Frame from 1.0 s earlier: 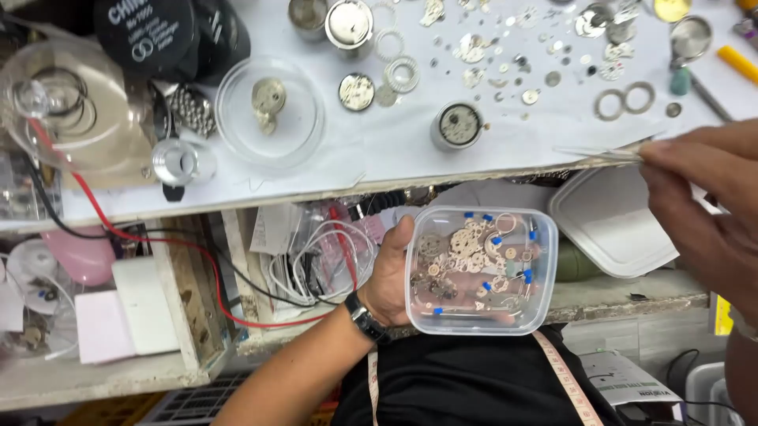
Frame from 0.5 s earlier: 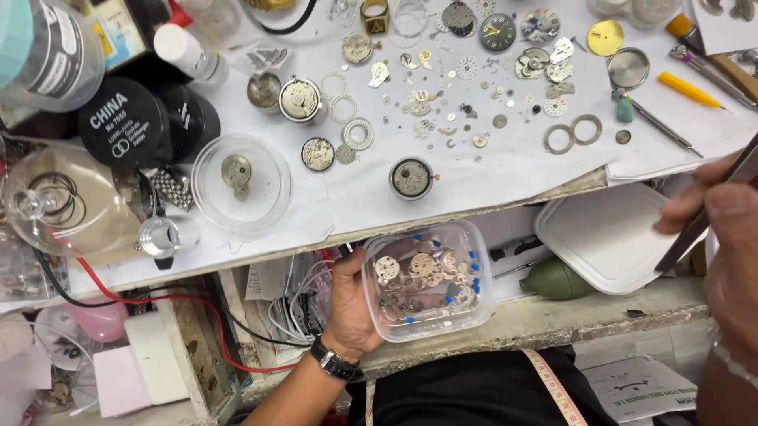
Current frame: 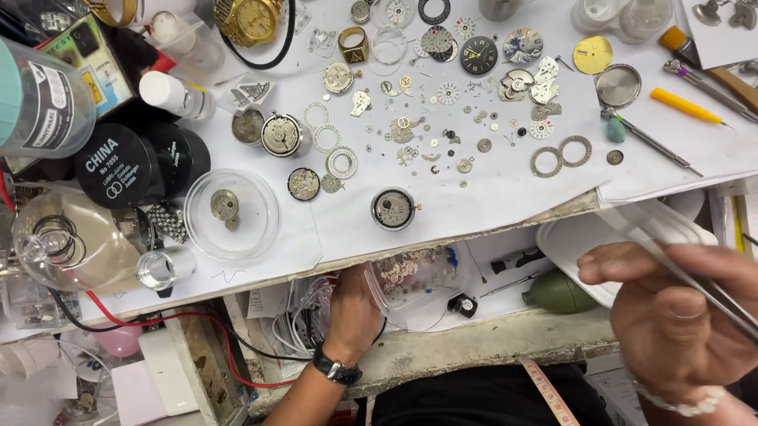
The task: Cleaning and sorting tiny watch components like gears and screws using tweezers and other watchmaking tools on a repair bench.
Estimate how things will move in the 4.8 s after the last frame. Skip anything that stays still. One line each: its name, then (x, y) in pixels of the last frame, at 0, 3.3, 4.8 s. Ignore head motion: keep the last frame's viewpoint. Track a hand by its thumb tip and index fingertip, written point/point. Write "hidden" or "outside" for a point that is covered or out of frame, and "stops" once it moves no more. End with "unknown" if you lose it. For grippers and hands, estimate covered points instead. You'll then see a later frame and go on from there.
steel tweezers: (687, 275) (464, 224) (522, 97)
wooden-handled brush with orange bristles: (714, 70) (616, 205) (564, 202)
left hand: (360, 292)/(365, 262) (506, 201)/(500, 182) (472, 158)/(485, 155)
right hand: (687, 305)/(685, 253) (671, 216)/(636, 168) (512, 205)/(529, 186)

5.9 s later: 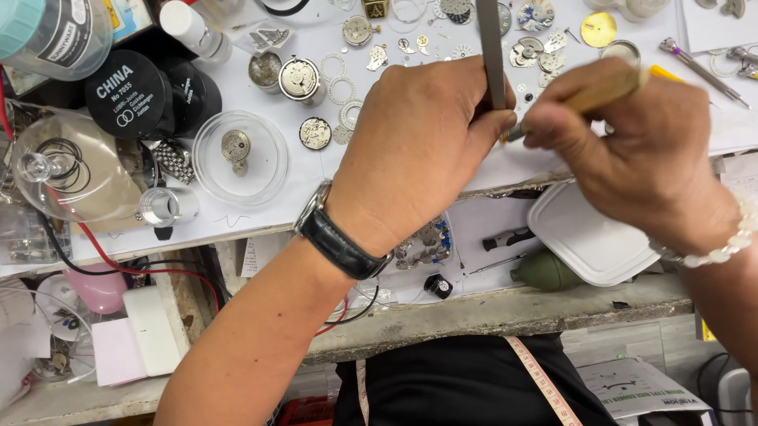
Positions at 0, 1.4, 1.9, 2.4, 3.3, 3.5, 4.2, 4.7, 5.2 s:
steel tweezers: (491, 57) (506, 65) (428, 212) (581, 299) (572, 219) (573, 220) (572, 219) (589, 220) (576, 216)
wooden-handled brush with orange bristles: (574, 104) (629, 93) hidden hidden outside stops
left hand: (509, 116)/(496, 117) (516, 115)/(504, 121) (516, 179)/(519, 167) (507, 320)/(492, 306) (453, 166)/(389, 82) stops
right hand: (535, 115)/(543, 121) (604, 89)/(595, 94) unknown

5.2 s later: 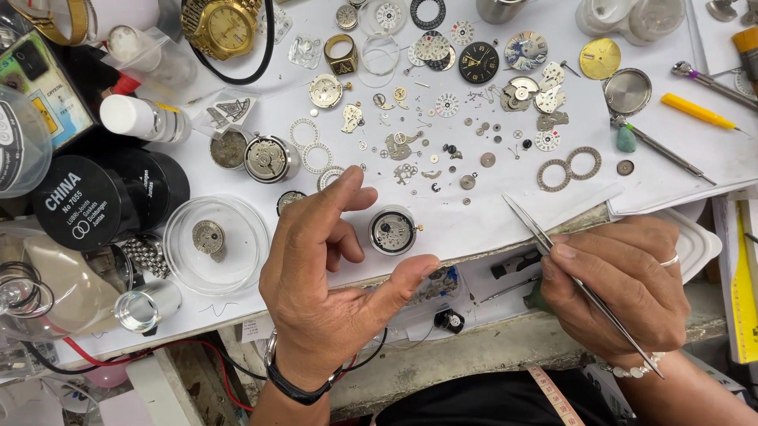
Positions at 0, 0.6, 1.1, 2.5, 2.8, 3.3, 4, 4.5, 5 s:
steel tweezers: (582, 285) (581, 286) (581, 286) (500, 308) (504, 307) stops
left hand: (431, 255)/(351, 182) (432, 255)/(349, 181) (429, 252)/(349, 181) (409, 248)/(337, 188) (410, 247)/(337, 186) (410, 247)/(338, 185) (413, 253)/(341, 185) (414, 249)/(336, 186) (422, 257)/(341, 185)
right hand: (553, 249)/(559, 254) (554, 250)/(561, 257) (556, 247)/(560, 255) (467, 278)/(472, 274) (469, 275)/(475, 276) (469, 280)/(473, 277) (470, 276)/(473, 278) (473, 276)/(477, 274) (471, 266)/(475, 274)

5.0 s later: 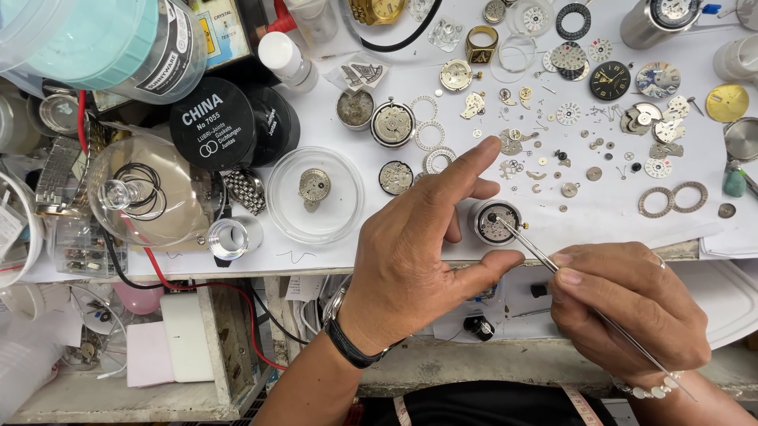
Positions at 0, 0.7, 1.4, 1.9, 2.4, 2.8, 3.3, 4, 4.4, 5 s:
steel tweezers: (595, 309) (608, 309) (594, 306) (592, 303) (596, 303) (601, 309) (602, 309) (595, 275) (590, 282) (587, 282)
left hand: (519, 246)/(486, 155) (527, 243)/(490, 153) (518, 262)/(474, 261) (527, 274)/(479, 271) (535, 271)/(491, 268) (537, 267)/(494, 267) (540, 270)/(496, 267) (522, 269)/(476, 270) (522, 272)/(471, 278) (519, 274)/(466, 280)
right hand: (558, 267)/(567, 274) (581, 306)/(591, 282) (571, 313)/(587, 287) (571, 307)/(588, 287) (572, 306)/(585, 285) (574, 306)/(584, 285) (573, 305)/(582, 285) (586, 289)/(602, 262) (580, 290)/(596, 275) (578, 286)/(596, 274)

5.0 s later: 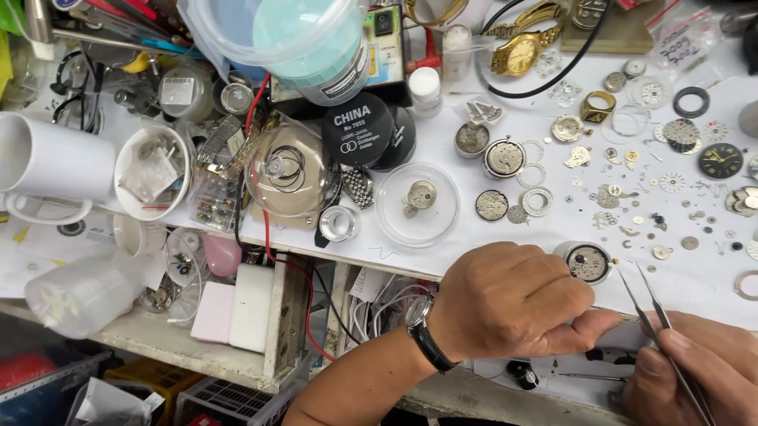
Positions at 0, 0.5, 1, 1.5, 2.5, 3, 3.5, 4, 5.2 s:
steel tweezers: (669, 347) (670, 351) (673, 358) (707, 350) (633, 155) (657, 148) (646, 148) outside (754, 349)
left hand: (617, 311)/(558, 307) (621, 310)/(561, 306) (631, 314)/(576, 304) (634, 307)/(577, 300) (621, 298)/(569, 294) (624, 297)/(570, 293) (627, 300)/(571, 294) (627, 300)/(573, 294) (630, 287)/(584, 254)
right hand: (658, 348)/(680, 340) (654, 349)/(675, 335) (649, 351)/(673, 341) (692, 371)/(731, 341) (591, 141)/(592, 131) (604, 131)/(615, 118) (600, 129)/(601, 121) (732, 165)/(737, 156) (721, 326)/outside

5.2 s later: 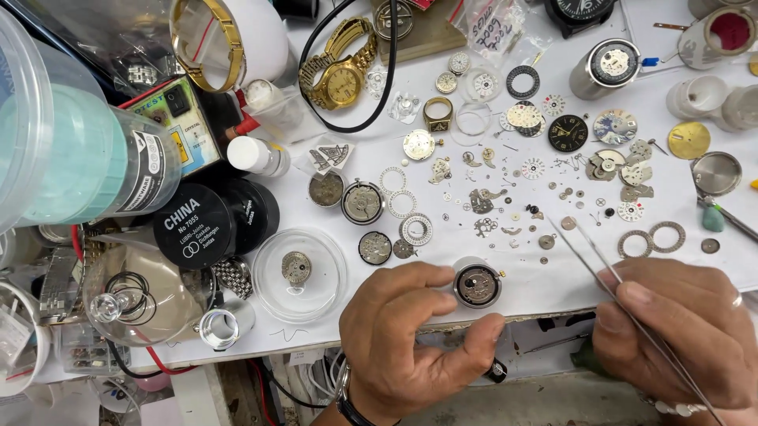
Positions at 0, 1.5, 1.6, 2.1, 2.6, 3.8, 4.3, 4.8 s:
steel tweezers: (637, 319) (644, 307) (639, 341) (606, 349) (593, 350) (590, 353) (665, 298) (595, 221)
right hand: (607, 300)/(640, 294) (610, 295)/(621, 283) (599, 325)/(613, 317) (565, 324)/(576, 320) (558, 327)/(566, 323) (557, 326)/(564, 330) (613, 252)/(617, 251) (543, 195)/(540, 189)

